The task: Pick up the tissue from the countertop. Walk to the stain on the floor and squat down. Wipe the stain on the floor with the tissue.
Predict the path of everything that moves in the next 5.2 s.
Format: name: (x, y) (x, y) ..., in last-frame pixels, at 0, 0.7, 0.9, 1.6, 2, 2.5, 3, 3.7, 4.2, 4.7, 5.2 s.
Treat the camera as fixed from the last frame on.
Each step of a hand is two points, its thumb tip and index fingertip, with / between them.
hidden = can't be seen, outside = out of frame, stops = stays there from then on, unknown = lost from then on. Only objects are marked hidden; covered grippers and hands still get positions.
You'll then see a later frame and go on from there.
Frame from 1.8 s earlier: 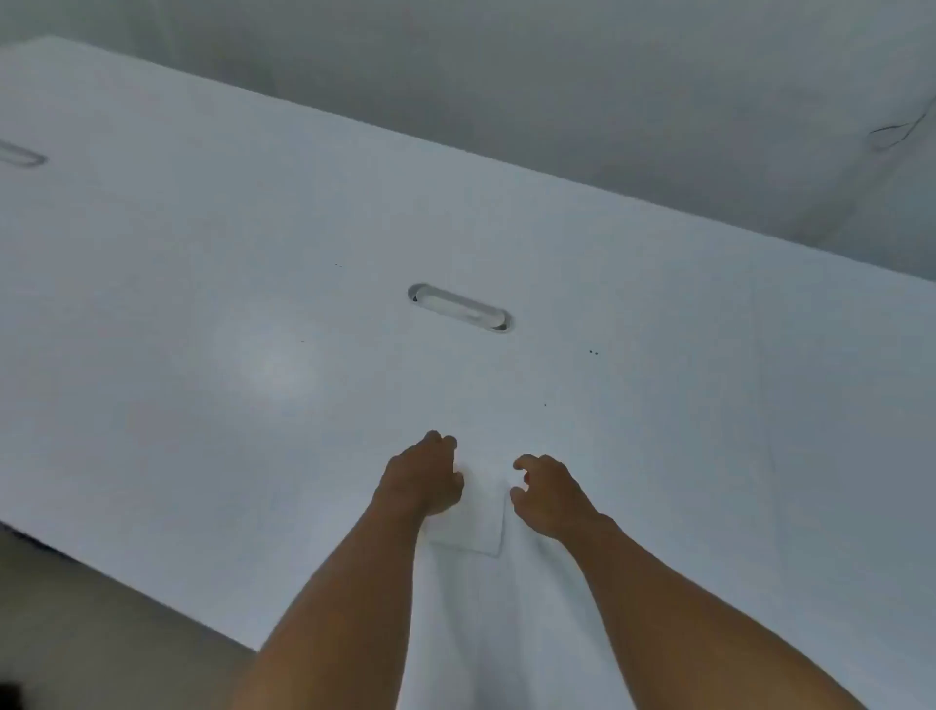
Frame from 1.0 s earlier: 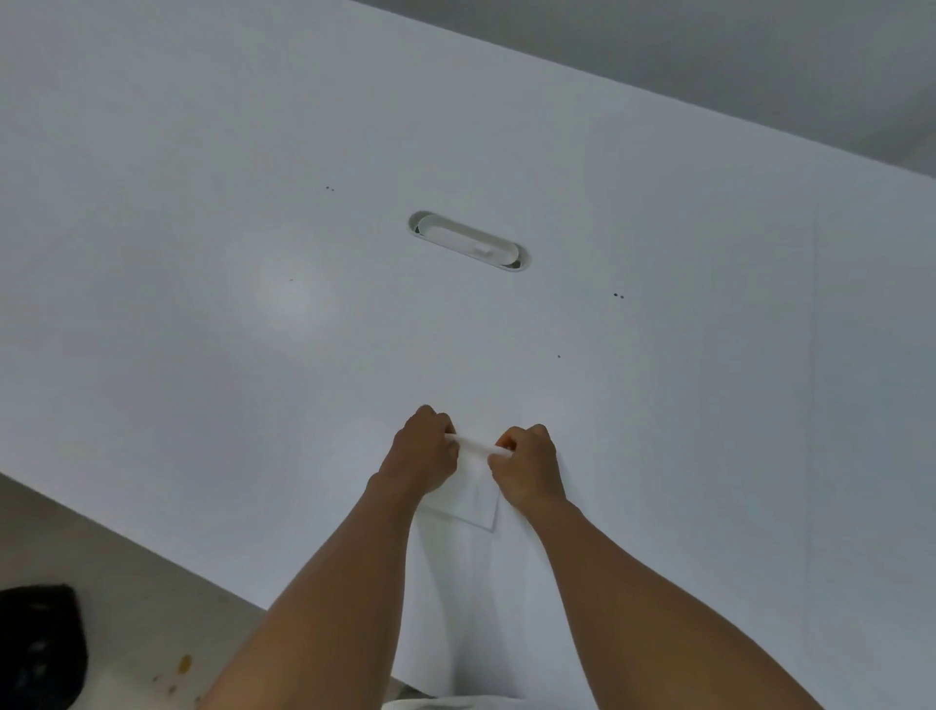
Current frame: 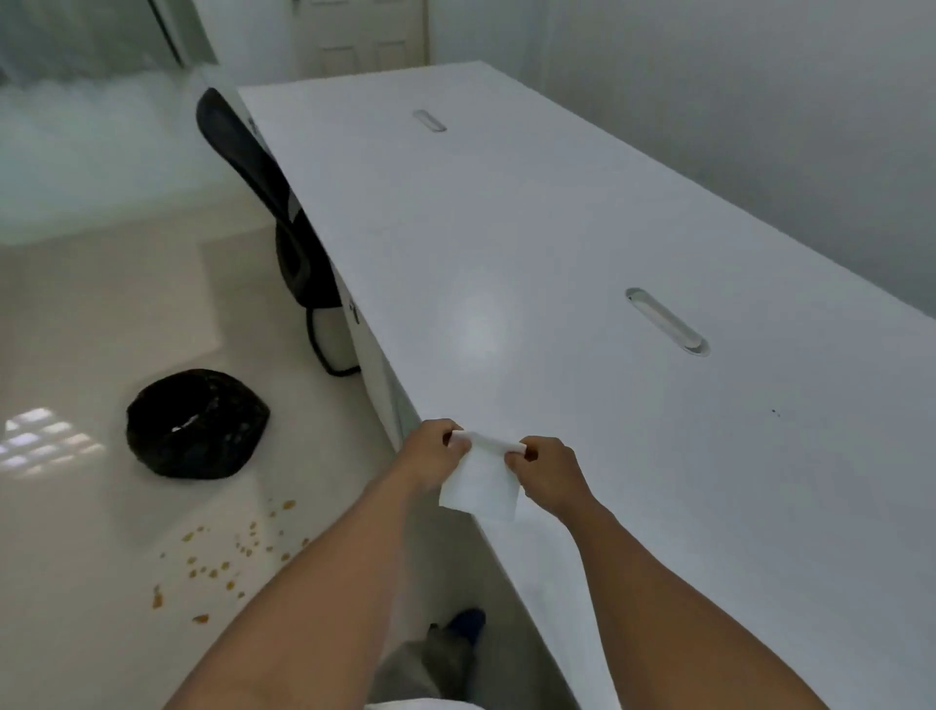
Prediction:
white paper tissue: (483, 476) (137, 550) (46, 552) (102, 491) (205, 500) (243, 516) (272, 502) (275, 503) (273, 504) (273, 506) (280, 514)
left hand: (463, 439)/(465, 451) (101, 554)/(104, 522) (5, 571)/(17, 530) (83, 500)/(82, 474) (192, 509)/(190, 489) (234, 525)/(228, 508) (263, 508)/(260, 494) (269, 510)/(263, 495) (250, 521)/(244, 503) (173, 613)/(154, 618) (201, 618)/(157, 634)
right hand: (516, 458)/(522, 475) (162, 518)/(147, 499) (73, 523)/(63, 502) (117, 478)/(106, 467) (213, 493)/(207, 485) (251, 507)/(243, 501) (277, 496)/(274, 487) (271, 516)/(271, 492) (267, 513)/(268, 492) (265, 521)/(267, 498) (270, 533)/(279, 506)

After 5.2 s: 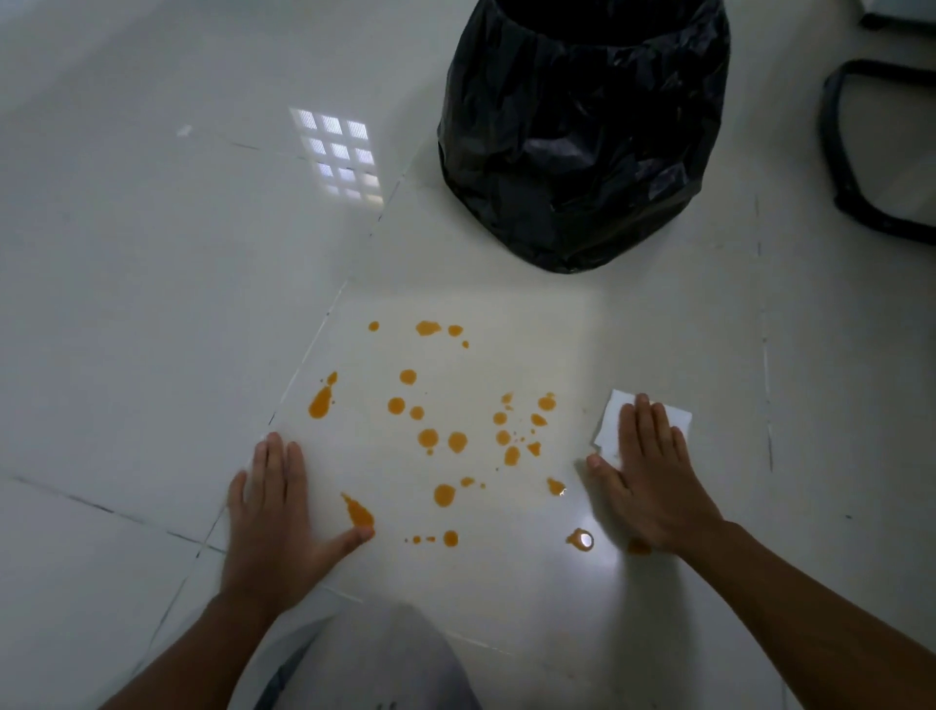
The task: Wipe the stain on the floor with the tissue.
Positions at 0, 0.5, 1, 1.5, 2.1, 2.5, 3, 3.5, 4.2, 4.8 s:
white paper tissue: (641, 433) (652, 433) (627, 418) (614, 439) (610, 458) (635, 479) (629, 521) (601, 548) (543, 541) (508, 542)
left hand: (371, 520)/(293, 461) (378, 542)/(299, 467) (373, 558)/(303, 470) (372, 554)/(307, 465) (371, 558)/(307, 465) (372, 556)/(307, 463) (372, 556)/(307, 461) (372, 554)/(307, 461) (372, 554)/(305, 460) (349, 570)/(302, 461)
right hand: (598, 458)/(630, 406) (612, 454)/(638, 404) (579, 440)/(616, 384) (562, 456)/(604, 393) (574, 503)/(595, 427) (589, 526)/(623, 448) (566, 525)/(624, 493) (611, 546)/(592, 490) (550, 576)/(530, 529) (502, 572)/(492, 529)

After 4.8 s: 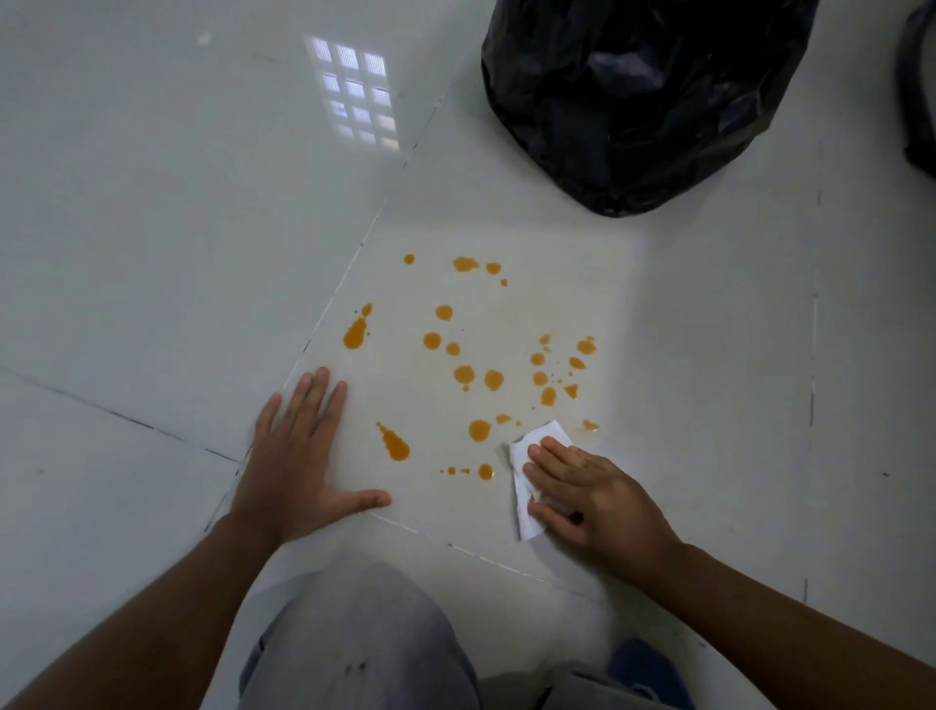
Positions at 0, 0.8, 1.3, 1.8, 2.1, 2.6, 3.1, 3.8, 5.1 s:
white paper tissue: (543, 477) (456, 450) (445, 449) (422, 440) (418, 437) (413, 431) (410, 434) (403, 387) (458, 403)
right hand: (536, 505)/(526, 465) (476, 484)/(442, 453) (466, 492)/(429, 461) (431, 502)/(404, 449) (436, 486)/(401, 433) (429, 493)/(394, 430) (422, 503)/(388, 447) (392, 456)/(378, 392) (440, 478)/(438, 402)

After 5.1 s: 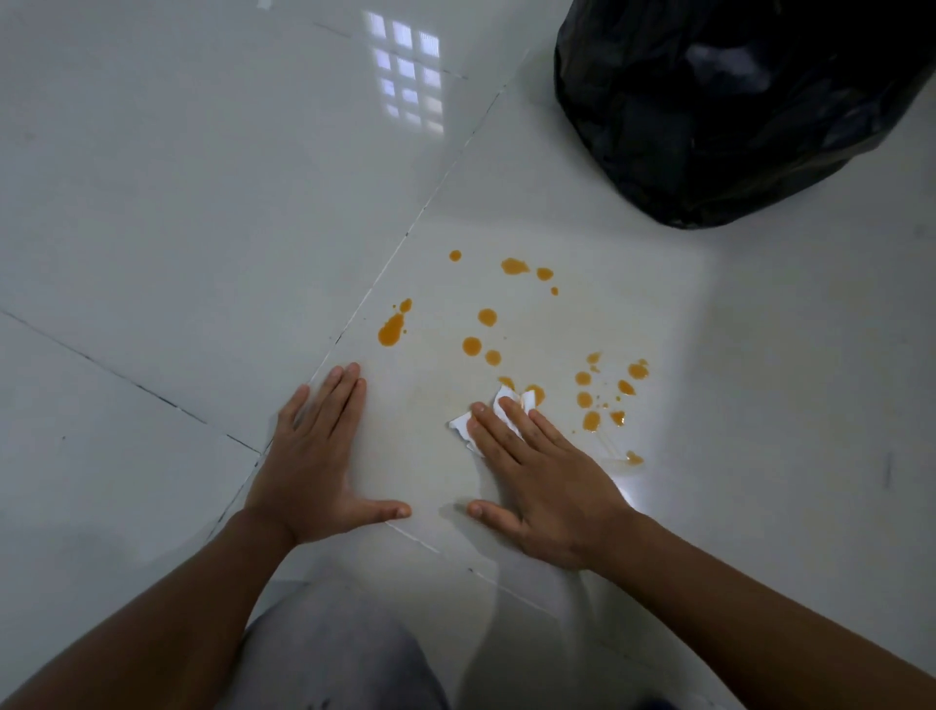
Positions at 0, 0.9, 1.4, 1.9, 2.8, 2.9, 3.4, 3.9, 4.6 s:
white paper tissue: (496, 419) (670, 464) (619, 389) (636, 388) (556, 362) (576, 358) (684, 402) (645, 435) (532, 461)
right hand: (470, 499)/(473, 414) (613, 512)/(656, 446) (558, 442)/(603, 374) (599, 425)/(629, 366) (526, 408)/(548, 341) (546, 400)/(568, 336) (637, 450)/(673, 387) (590, 500)/(639, 422) (512, 575)/(522, 455)

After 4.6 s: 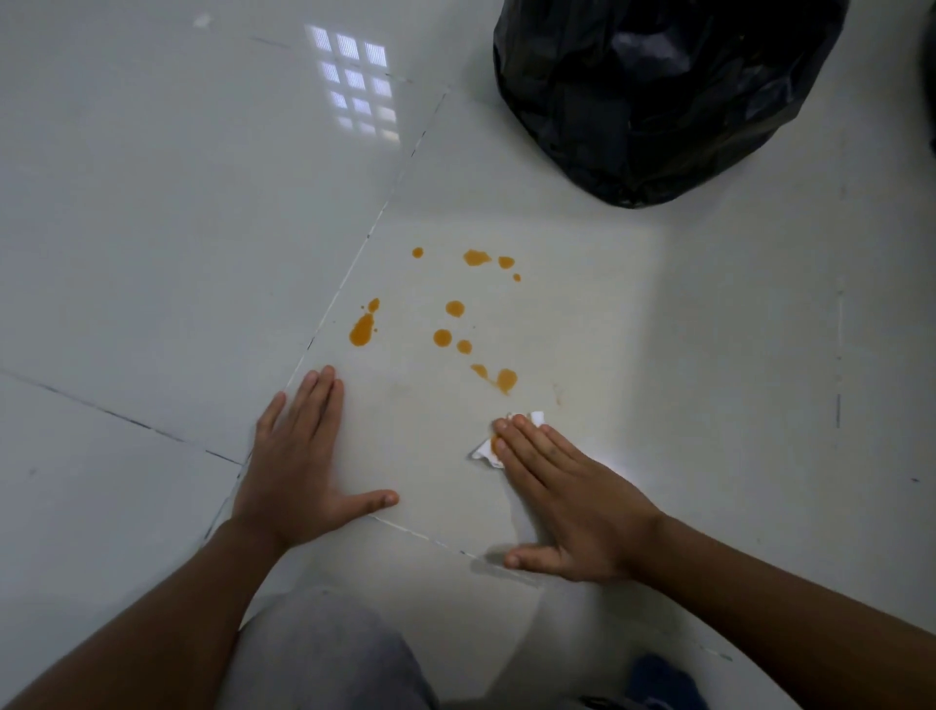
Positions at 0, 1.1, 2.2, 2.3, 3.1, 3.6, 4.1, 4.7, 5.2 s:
white paper tissue: (510, 441) (396, 371) (355, 322) (354, 315) (387, 261) (441, 239) (506, 248) (541, 327) (562, 346)
left hand: (393, 494)/(336, 391) (393, 475)/(316, 383) (391, 473)/(317, 383) (390, 474)/(317, 384) (391, 472)/(319, 384) (391, 476)/(319, 384) (389, 474)/(320, 389) stops
right hand: (501, 551)/(501, 437) (394, 458)/(382, 375) (338, 391)/(336, 323) (337, 382)/(335, 316) (354, 312)/(369, 259) (401, 282)/(428, 233) (482, 285)/(494, 241) (525, 371)/(528, 315) (546, 395)/(551, 326)

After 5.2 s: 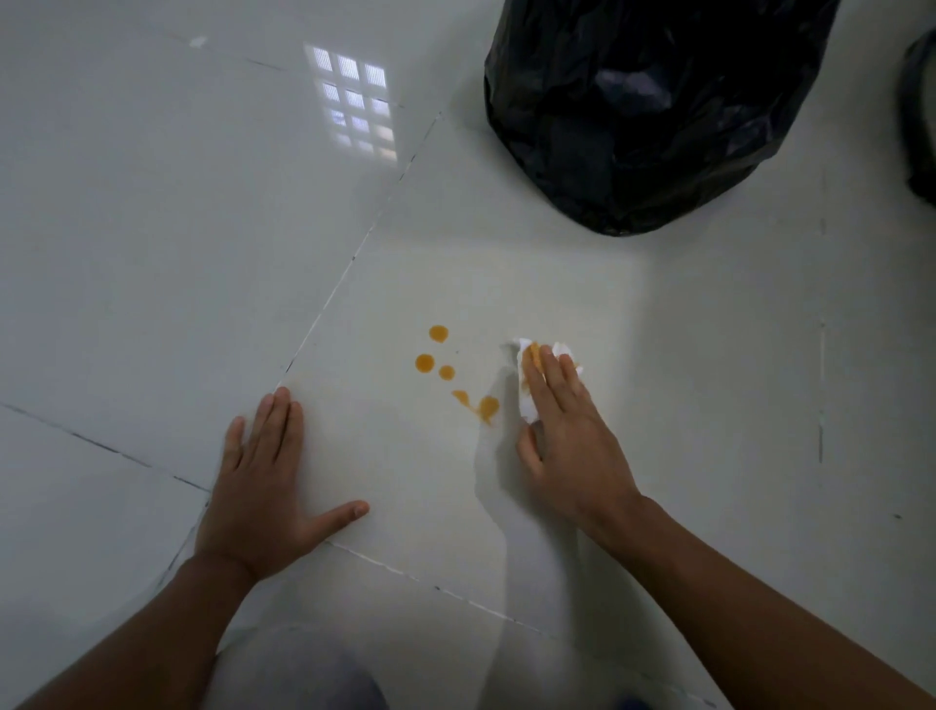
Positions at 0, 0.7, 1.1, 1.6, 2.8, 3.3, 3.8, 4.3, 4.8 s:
white paper tissue: (544, 375) (541, 368) (570, 404) (561, 395) (549, 362) (472, 390) (491, 366) (480, 395) (478, 393)
right hand: (527, 424)/(534, 355) (527, 402)/(532, 350) (556, 443)/(569, 386) (532, 457)/(563, 379) (504, 435)/(548, 352) (451, 463)/(475, 373) (477, 425)/(493, 356) (464, 461)/(485, 382) (450, 457)/(481, 382)

